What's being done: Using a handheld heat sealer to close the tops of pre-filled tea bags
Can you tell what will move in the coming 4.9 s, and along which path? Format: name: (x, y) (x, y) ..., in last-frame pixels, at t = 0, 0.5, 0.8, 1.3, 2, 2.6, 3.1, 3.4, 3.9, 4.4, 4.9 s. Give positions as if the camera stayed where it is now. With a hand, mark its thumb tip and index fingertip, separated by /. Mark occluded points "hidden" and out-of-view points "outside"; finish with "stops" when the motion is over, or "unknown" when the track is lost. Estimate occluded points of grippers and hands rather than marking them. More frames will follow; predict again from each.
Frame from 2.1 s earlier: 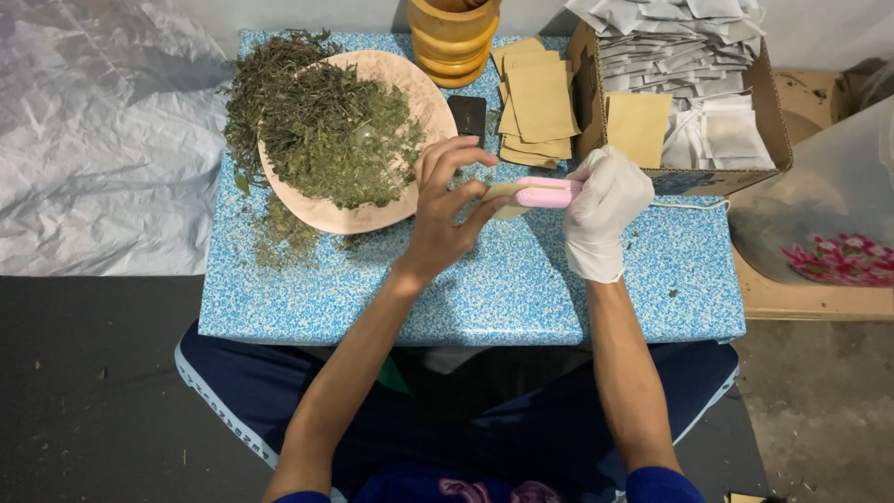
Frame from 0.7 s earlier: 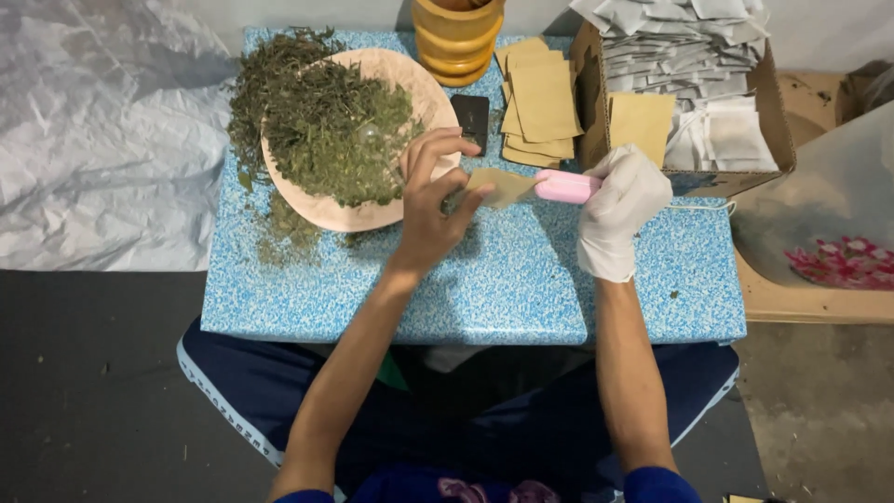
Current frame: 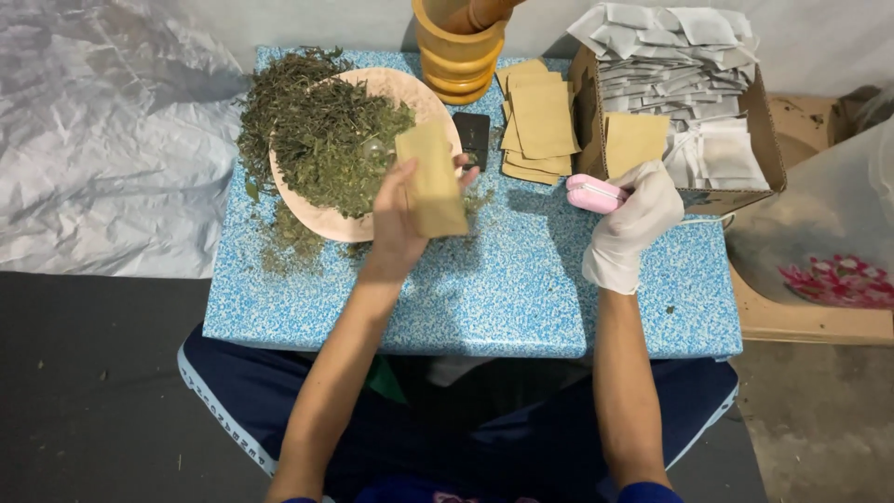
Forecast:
pink handheld heat sealer: (598, 196) (588, 196) (584, 192) (572, 191) (548, 196) (536, 200) (534, 206) (533, 206) (531, 208) (515, 224) (512, 225)
tan paper tea packet: (432, 179) (452, 192) (455, 194) (488, 188) (500, 204) (517, 211) (517, 220) (516, 220) (513, 223) (506, 241) (502, 241)
left hand: (415, 158)/(435, 140) (444, 193)/(482, 161) (456, 185)/(479, 166) (478, 179)/(451, 147) (498, 192)/(483, 203) (514, 207)/(498, 207) (514, 213)/(502, 211) (514, 216)/(503, 216) (513, 217)/(503, 219) (527, 236)/(505, 232) (527, 237)/(504, 233)
right hand: (639, 171)/(616, 193) (627, 167)/(614, 193) (624, 164)/(613, 186) (604, 165)/(596, 183) (593, 178)/(568, 188) (584, 180)/(559, 193) (577, 179)/(557, 198) (574, 191)/(556, 200) (576, 187)/(554, 204) (552, 199)/(537, 215) (547, 203)/(530, 215)

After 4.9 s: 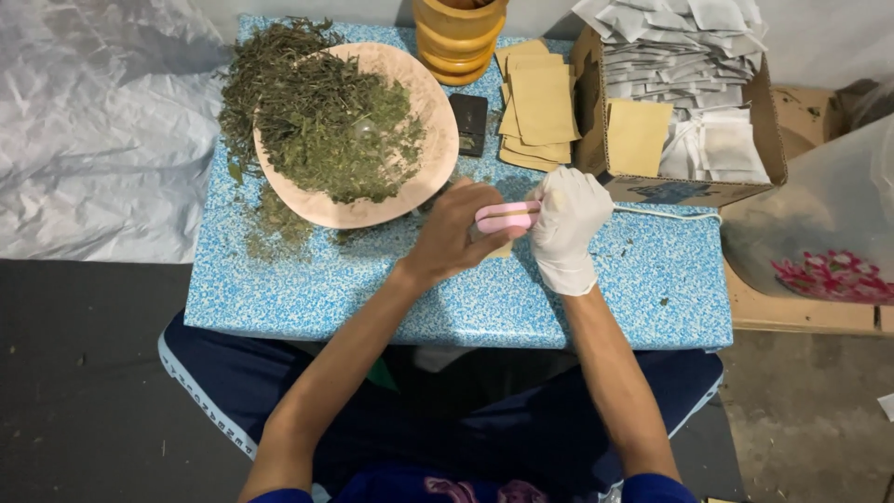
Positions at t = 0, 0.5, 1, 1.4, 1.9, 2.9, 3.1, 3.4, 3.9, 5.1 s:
pink handheld heat sealer: (510, 217) (510, 213) (547, 177) (532, 183) (541, 184) (541, 184) (543, 182) (543, 185) (546, 183) (552, 183)
tan paper tea packet: (499, 233) (499, 233) (528, 200) (518, 201) (521, 202) (516, 194) stops
left hand: (525, 229)/(501, 225) (528, 226)/(502, 222) (554, 201)/(542, 181) (530, 196)/(517, 197) (529, 191)/(505, 199) (523, 189)/(505, 194) (523, 192)/(505, 194) (522, 188)/(504, 193) stops
right hand: (548, 195)/(528, 206) (539, 191)/(537, 200) (555, 159)/(571, 170) (549, 158)/(563, 171) (540, 168)/(571, 170) (548, 166)/(571, 175) (566, 168)/(573, 174) (561, 169)/(571, 175) (585, 161)/(574, 176) (599, 164)/(577, 177)

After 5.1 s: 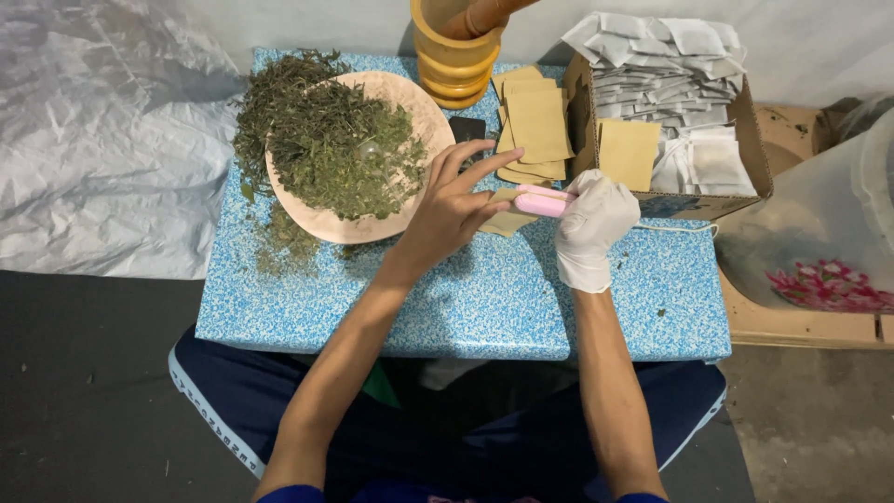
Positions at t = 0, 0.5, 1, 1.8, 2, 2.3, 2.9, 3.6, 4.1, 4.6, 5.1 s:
pink handheld heat sealer: (546, 201) (549, 200) (550, 199) (559, 198) (559, 198) (560, 196) (576, 194) (583, 193) (577, 192) (568, 191) (536, 202)
tan paper tea packet: (508, 212) (509, 210) (508, 212) (501, 206) (500, 205) (497, 204) (496, 198) (462, 185) (467, 187) (482, 194) (510, 211)
left hand: (516, 202)/(502, 206) (517, 200)/(503, 206) (519, 200)/(498, 207) (509, 193)/(495, 200) (506, 192)/(494, 199) (501, 189)/(495, 195) (491, 190)/(481, 196) (455, 161)/(449, 173) (458, 164)/(448, 175) (463, 170)/(459, 184) (498, 199)/(498, 207)
right hand: (591, 182)/(571, 195) (593, 179)/(573, 196) (602, 180)/(575, 196) (611, 182)/(582, 192) (612, 179)/(581, 192) (612, 179)/(583, 192) (638, 174)/(597, 189) (613, 170)/(599, 194) (601, 167)/(596, 188) (601, 173)/(591, 187) (566, 183)/(557, 194)

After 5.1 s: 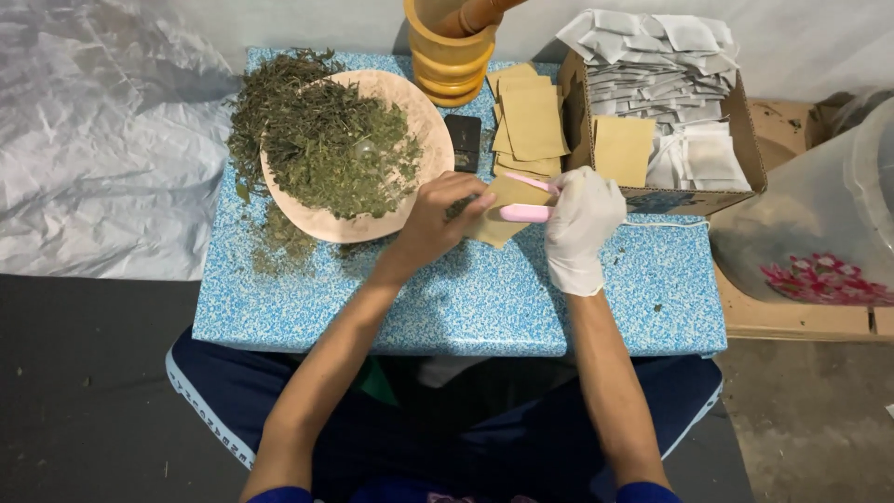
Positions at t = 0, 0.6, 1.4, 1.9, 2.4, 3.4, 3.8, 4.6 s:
pink handheld heat sealer: (532, 200) (530, 199) (509, 216) (505, 213) (502, 212) (525, 209) (527, 208) (539, 205)
tan paper tea packet: (506, 210) (508, 213) (494, 235) (490, 230) (491, 230) (505, 223) (505, 219) (507, 214)
left hand: (494, 197)/(494, 205) (499, 205)/(506, 206) (518, 230)/(498, 219) (516, 221)/(493, 221) (514, 220)/(493, 216) (510, 221)/(500, 220) (512, 213)/(502, 219) (509, 207)/(507, 212)
right hand: (562, 181)/(553, 192) (575, 176)/(551, 193) (530, 193)/(536, 201) (521, 196)/(533, 199) (526, 181)/(539, 207) (550, 193)/(550, 200) (561, 191)/(558, 199) (589, 181)/(569, 202)

